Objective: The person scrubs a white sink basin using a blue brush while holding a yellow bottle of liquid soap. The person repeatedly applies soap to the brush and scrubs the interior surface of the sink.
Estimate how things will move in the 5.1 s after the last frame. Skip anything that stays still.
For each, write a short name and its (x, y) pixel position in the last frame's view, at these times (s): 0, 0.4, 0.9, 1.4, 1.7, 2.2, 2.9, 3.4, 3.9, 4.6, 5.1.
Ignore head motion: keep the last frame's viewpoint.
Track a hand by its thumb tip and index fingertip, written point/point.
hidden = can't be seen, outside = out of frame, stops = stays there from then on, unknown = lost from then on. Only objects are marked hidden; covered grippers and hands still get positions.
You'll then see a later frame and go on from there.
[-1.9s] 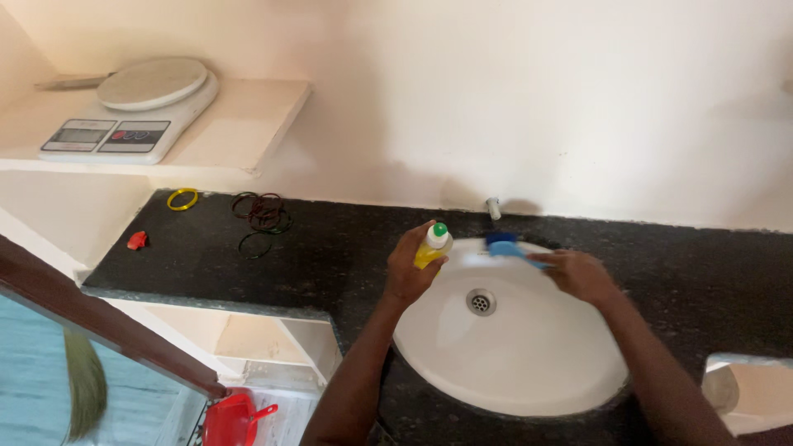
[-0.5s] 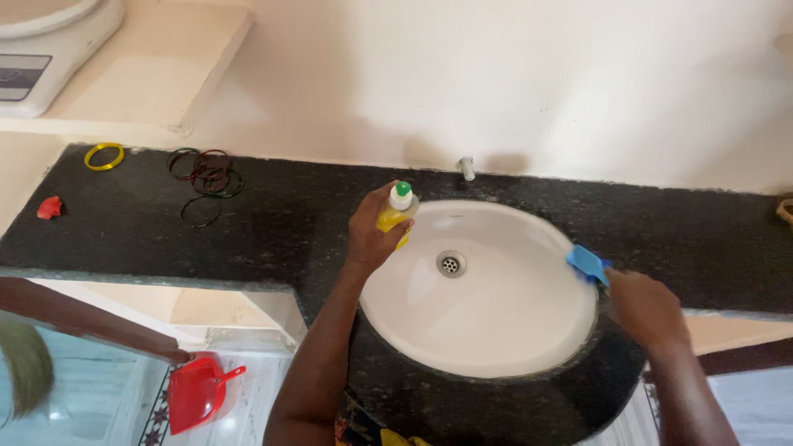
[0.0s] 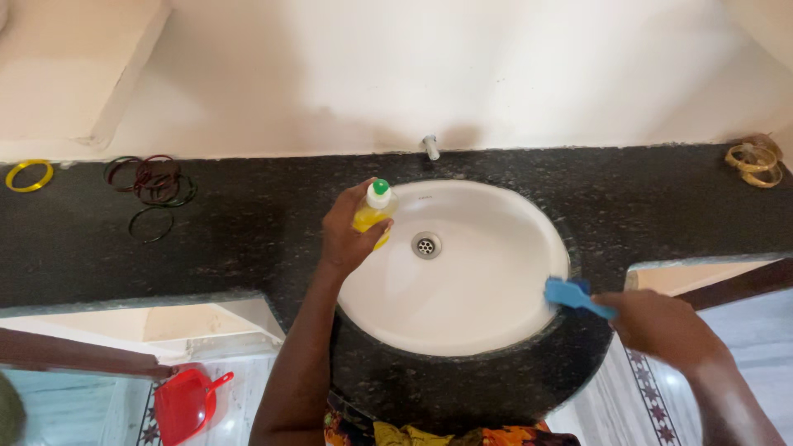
yellow liquid soap bottle: (374, 213) (359, 206) (341, 199) (351, 204) (348, 207) (351, 208) (356, 213) (356, 216) (352, 219) (350, 222) (347, 226)
blue scrub brush: (582, 299) (450, 332) (405, 319) (441, 324) (383, 270) (403, 247) (477, 304) (491, 310) (472, 198) (505, 199) (532, 212)
left hand: (388, 223)/(372, 182) (376, 208)/(351, 174) (360, 202)/(327, 170) (368, 212)/(340, 174) (366, 214)/(342, 174) (367, 216)/(344, 176) (370, 222)/(354, 180) (370, 223)/(355, 182) (368, 226)/(353, 183) (365, 225)/(349, 187) (366, 227)/(343, 189)
right hand: (616, 318)/(599, 307) (489, 345)/(464, 327) (445, 329)/(417, 311) (474, 328)/(453, 315) (399, 288)/(391, 270) (416, 261)/(412, 249) (501, 305)/(484, 295) (533, 302)/(505, 294) (491, 204)/(483, 199) (535, 206)/(511, 194) (555, 237)/(540, 209)

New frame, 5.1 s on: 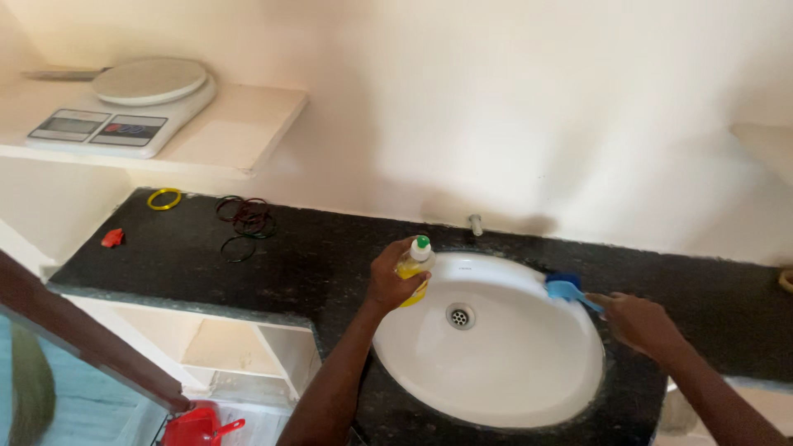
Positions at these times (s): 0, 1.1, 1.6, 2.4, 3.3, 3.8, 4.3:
yellow liquid soap bottle: (414, 269) (387, 240) (423, 268) (482, 262) (467, 243) stops
blue scrub brush: (576, 294) (495, 273) (445, 304) (432, 323) (431, 323) (438, 319) (519, 317)
left hand: (429, 273)/(417, 238) (401, 243)/(382, 214) (435, 275)/(421, 248) (492, 272)/(484, 243) (478, 254)/(469, 225) stops
right hand: (598, 321)/(585, 293) (522, 296)/(507, 276) (470, 317)/(453, 306) (450, 332)/(434, 317) (455, 331)/(444, 320) (464, 329)/(448, 315) (535, 319)/(525, 309)

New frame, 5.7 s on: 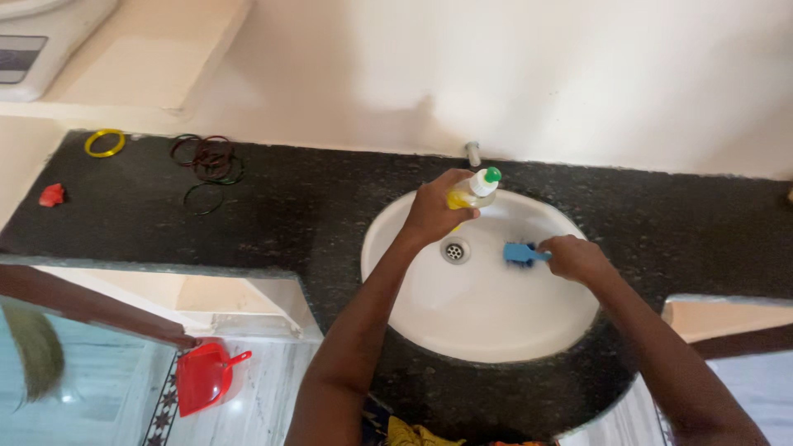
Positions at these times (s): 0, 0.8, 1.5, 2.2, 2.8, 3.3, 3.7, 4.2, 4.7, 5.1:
yellow liquid soap bottle: (471, 196) (470, 204) (427, 173) (425, 172) (443, 180) (448, 184) (447, 187) (450, 189) stops
blue scrub brush: (530, 254) (533, 327) (471, 227) (494, 213) (484, 218) (537, 236) (562, 250) (555, 275) (509, 304) (483, 299)
left hand: (477, 215)/(471, 177) (476, 224)/(472, 187) (442, 185)/(425, 154) (442, 181)/(422, 151) (455, 194)/(439, 159) (458, 202)/(447, 165) (457, 203)/(447, 167) (459, 202)/(451, 167) (462, 209)/(455, 171) (462, 211)/(455, 172)
right hand: (555, 265)/(539, 253) (577, 330)/(553, 319) (490, 229)/(482, 228) (528, 227)/(510, 216) (511, 225)/(495, 221) (553, 240)/(554, 240) (577, 250)/(565, 246) (585, 291)/(570, 278) (533, 321)/(519, 304) (511, 316)/(496, 300)

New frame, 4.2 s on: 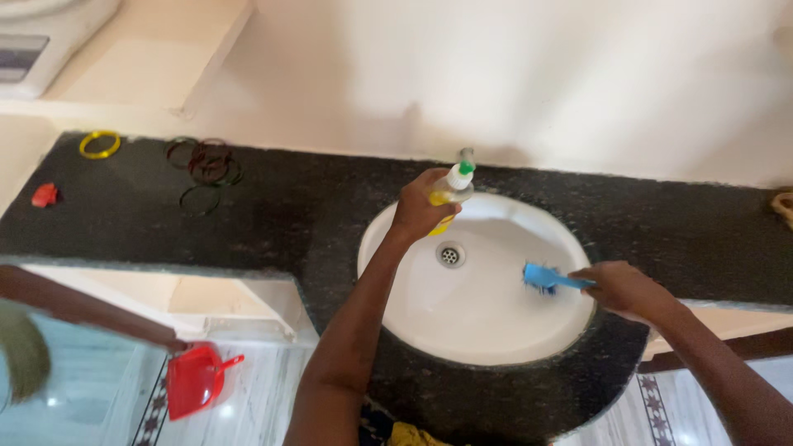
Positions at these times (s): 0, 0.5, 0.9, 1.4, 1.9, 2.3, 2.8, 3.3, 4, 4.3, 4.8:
yellow liquid soap bottle: (450, 195) (456, 193) (456, 195) (453, 193) (430, 189) (423, 190) (425, 190) (431, 193) (436, 202) (431, 205) (444, 211)
blue scrub brush: (555, 279) (510, 309) (484, 305) (488, 335) (454, 339) (406, 286) (482, 215) (412, 276) (456, 246) (461, 263) (420, 285)
left hand: (459, 208)/(450, 173) (462, 214)/(454, 177) (462, 216)/(454, 178) (460, 214)/(451, 178) (443, 201)/(430, 167) (438, 199)/(424, 165) (438, 202)/(426, 166) (442, 207)/(430, 171) (444, 216)/(441, 177) (448, 210)/(435, 169) (451, 227)/(455, 181)
right hand: (586, 295)/(570, 282) (535, 326)/(520, 309) (512, 322)/(497, 305) (528, 348)/(508, 334) (495, 349)/(471, 335) (440, 292)/(420, 278) (511, 240)/(500, 224) (445, 284)/(432, 272) (479, 253)/(467, 241) (486, 264)/(470, 255) (461, 278)/(446, 271)

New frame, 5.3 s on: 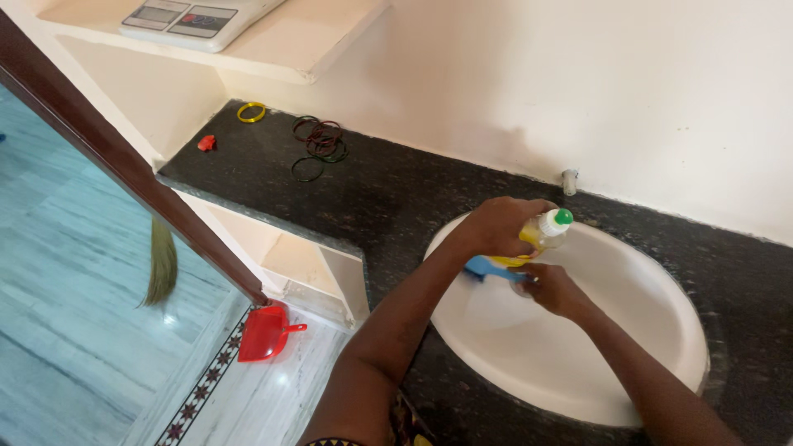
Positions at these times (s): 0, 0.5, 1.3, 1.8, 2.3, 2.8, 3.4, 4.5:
yellow liquid soap bottle: (533, 238) (532, 233) (529, 236) (526, 236) (520, 229) (507, 226) (518, 224) (525, 238)
blue scrub brush: (492, 270) (490, 285) (480, 290) (503, 267) (551, 364) (568, 360) (526, 332) (544, 298)
left hand: (533, 253)/(556, 210) (531, 251)/(556, 204) (523, 251)/(545, 212) (521, 252)/(542, 213) (522, 243)/(538, 205) (506, 238)/(522, 205) (519, 242)/(531, 207) (524, 250)/(540, 219)
right hand: (524, 286)/(516, 270) (522, 296)/(513, 284) (519, 304)/(505, 290) (538, 283)/(523, 271) (603, 381)/(585, 364) (615, 366)/(596, 349) (564, 339)/(546, 323) (566, 316)/(555, 301)

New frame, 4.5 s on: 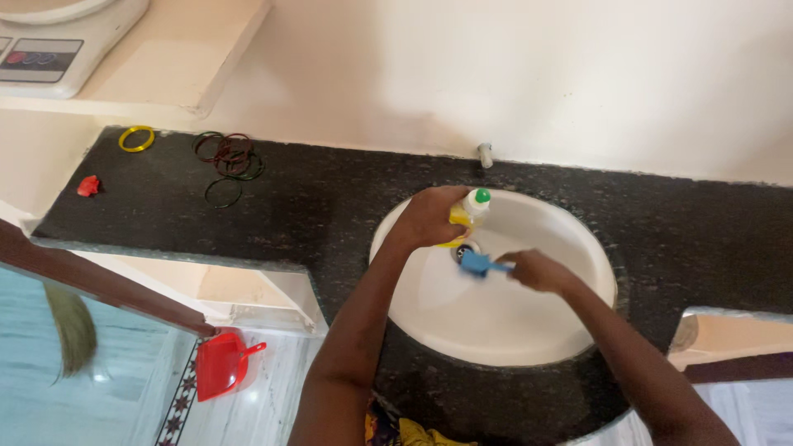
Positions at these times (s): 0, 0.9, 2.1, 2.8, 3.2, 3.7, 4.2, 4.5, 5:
yellow liquid soap bottle: (463, 218) (458, 208) (460, 215) (459, 214) (452, 208) (432, 187) (436, 194) stops
blue scrub brush: (487, 265) (435, 273) (545, 328) (615, 337) (433, 314) (458, 213) (594, 239) (473, 206) (575, 227)
left hand: (465, 230)/(473, 197) (457, 226)/(465, 188) (462, 228)/(469, 196) (462, 226)/(470, 192) (454, 221)/(460, 185) (438, 199)/(432, 161) (440, 207)/(438, 169) stops
right hand: (509, 277)/(496, 265) (470, 273)/(456, 264) (586, 335)/(561, 319) (653, 334)/(614, 320) (478, 320)/(456, 308) (479, 233)/(467, 211) (614, 268)/(617, 245) (501, 229)/(490, 209) (592, 251)/(586, 225)

